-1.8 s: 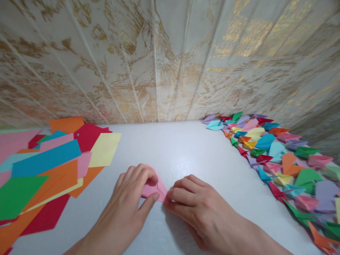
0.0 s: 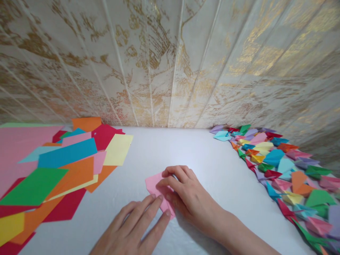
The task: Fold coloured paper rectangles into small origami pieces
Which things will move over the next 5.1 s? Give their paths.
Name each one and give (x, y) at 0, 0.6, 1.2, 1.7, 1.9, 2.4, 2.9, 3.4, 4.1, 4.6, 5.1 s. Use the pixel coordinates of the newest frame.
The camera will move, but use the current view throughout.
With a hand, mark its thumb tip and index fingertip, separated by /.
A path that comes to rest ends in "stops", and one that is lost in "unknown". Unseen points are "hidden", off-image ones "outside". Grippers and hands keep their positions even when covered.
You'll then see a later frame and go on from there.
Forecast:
left hand: (159, 249)/(168, 215) (153, 231)/(166, 217) outside/(165, 214) (158, 240)/(166, 219) (156, 241)/(167, 219) (155, 238)/(167, 219) (156, 239)/(168, 219) (158, 238)/(173, 219) outside/(173, 217) outside/(173, 216) outside/(173, 216)
right hand: (168, 190)/(158, 190) (169, 197)/(158, 191) (173, 209)/(158, 191) (172, 203)/(158, 191) (171, 200)/(158, 190) (171, 196)/(161, 190) (168, 189)/(165, 195) (167, 192)/(163, 194) stops

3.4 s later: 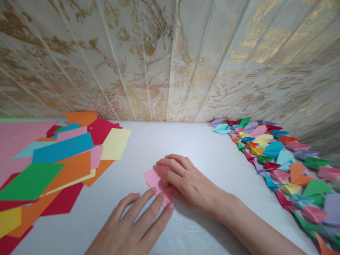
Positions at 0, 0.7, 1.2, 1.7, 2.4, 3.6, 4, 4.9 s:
left hand: (157, 229)/(172, 210) (166, 245)/(172, 209) (167, 245)/(172, 208) (164, 247)/(172, 207) (164, 253)/(173, 209) (164, 244)/(173, 209) (161, 244)/(172, 210) (164, 254)/(169, 211)
right hand: (166, 185)/(162, 187) (166, 185)/(164, 188) (168, 185)/(164, 188) (168, 185)/(164, 188) (169, 191)/(160, 172) (172, 170)/(170, 149) (172, 191)/(167, 162) (176, 200)/(166, 203)

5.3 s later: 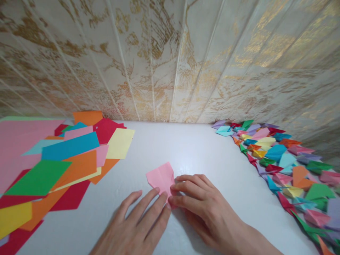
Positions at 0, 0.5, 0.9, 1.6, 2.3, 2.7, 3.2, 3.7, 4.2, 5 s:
pink origami paper: (162, 180) (162, 180) (163, 181) (166, 184) (166, 186) (167, 186) (165, 183) (166, 181) (165, 180) (165, 184)
left hand: (162, 226)/(170, 211) (161, 232)/(167, 208) (152, 211)/(143, 176) (162, 208)/(168, 206) (167, 207)/(169, 202) (170, 203)/(168, 208) (162, 198)/(162, 206) (159, 190)/(159, 200) (157, 189)/(158, 194) (151, 195)/(164, 188)
right hand: (184, 207)/(168, 207) (182, 210)/(168, 210) (182, 212)/(169, 212) (181, 223)/(168, 220) (188, 207)/(170, 201) (183, 214)/(170, 201) (176, 194)/(171, 198) (172, 190)/(173, 192) (169, 190)/(173, 188) (184, 190)/(170, 186)

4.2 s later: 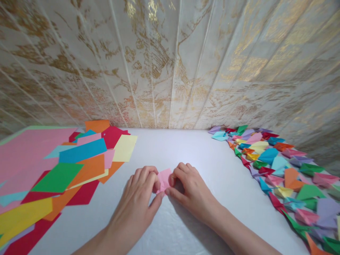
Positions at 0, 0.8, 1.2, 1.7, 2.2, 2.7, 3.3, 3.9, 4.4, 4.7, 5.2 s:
pink origami paper: (164, 181) (165, 184) (163, 180) (162, 183) (161, 185) (160, 185) (161, 186) (166, 185) (162, 193) stops
left hand: (158, 188)/(158, 193) (151, 193)/(163, 187) (151, 189)/(164, 189) (158, 187)/(161, 195) (151, 211)/(165, 204) (154, 210)/(167, 205) (155, 208)/(167, 204) (156, 209)/(168, 204) (161, 207)/(165, 202) (161, 211)/(161, 209) (165, 204)/(162, 211)
right hand: (168, 190)/(171, 187) (181, 190)/(168, 185) (172, 197)/(165, 191) (168, 202)/(165, 196) (169, 193)/(169, 196) (171, 191)/(170, 194) (172, 191)/(171, 193) (189, 186)/(176, 180) (175, 201)/(167, 201) (169, 212)/(163, 211) (170, 213)/(164, 207)

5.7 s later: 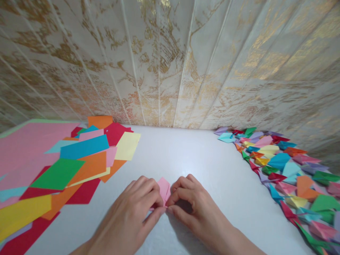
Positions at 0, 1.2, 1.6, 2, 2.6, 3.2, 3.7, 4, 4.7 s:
pink origami paper: (163, 193) (162, 197) (160, 195) (161, 197) (170, 198) (169, 203) (170, 203) (169, 202) (169, 199)
left hand: (159, 203)/(161, 213) (157, 198)/(161, 204) (155, 199)/(161, 204) (151, 201)/(161, 206) (155, 196)/(167, 209) (159, 207)/(168, 214) (158, 206)/(165, 211) (161, 205)/(168, 213) (165, 204)/(177, 206)
right hand: (170, 207)/(169, 213) (175, 203)/(166, 205) (174, 207)/(164, 214) (182, 205)/(164, 214) (177, 195)/(171, 199) (174, 202)/(172, 207) (168, 203)/(170, 207) (169, 199)/(170, 207) (176, 206)/(171, 196)

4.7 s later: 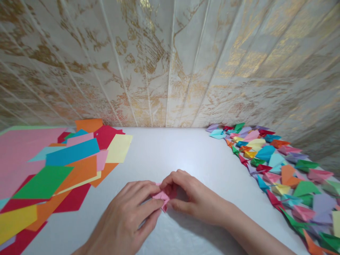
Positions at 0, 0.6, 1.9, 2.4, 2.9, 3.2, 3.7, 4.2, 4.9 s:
pink origami paper: (162, 198) (161, 195) (182, 175) (179, 181) (179, 178) (179, 179) (177, 177) (176, 171) (177, 172)
left hand: (158, 204)/(169, 204) (164, 208)/(162, 209) (175, 178)/(172, 187) (175, 179)/(172, 191) (173, 179)/(169, 185) (171, 180)/(170, 186) (170, 177)/(169, 180) (168, 179)/(165, 181) (173, 181)/(170, 183)
right hand: (169, 204)/(163, 195) (168, 200)/(164, 205) (178, 181)/(181, 176) (177, 179)/(171, 181) (183, 169)/(174, 172) (172, 181)/(173, 177) (175, 176)/(174, 178) (178, 180)/(174, 181) (178, 179)/(176, 183)

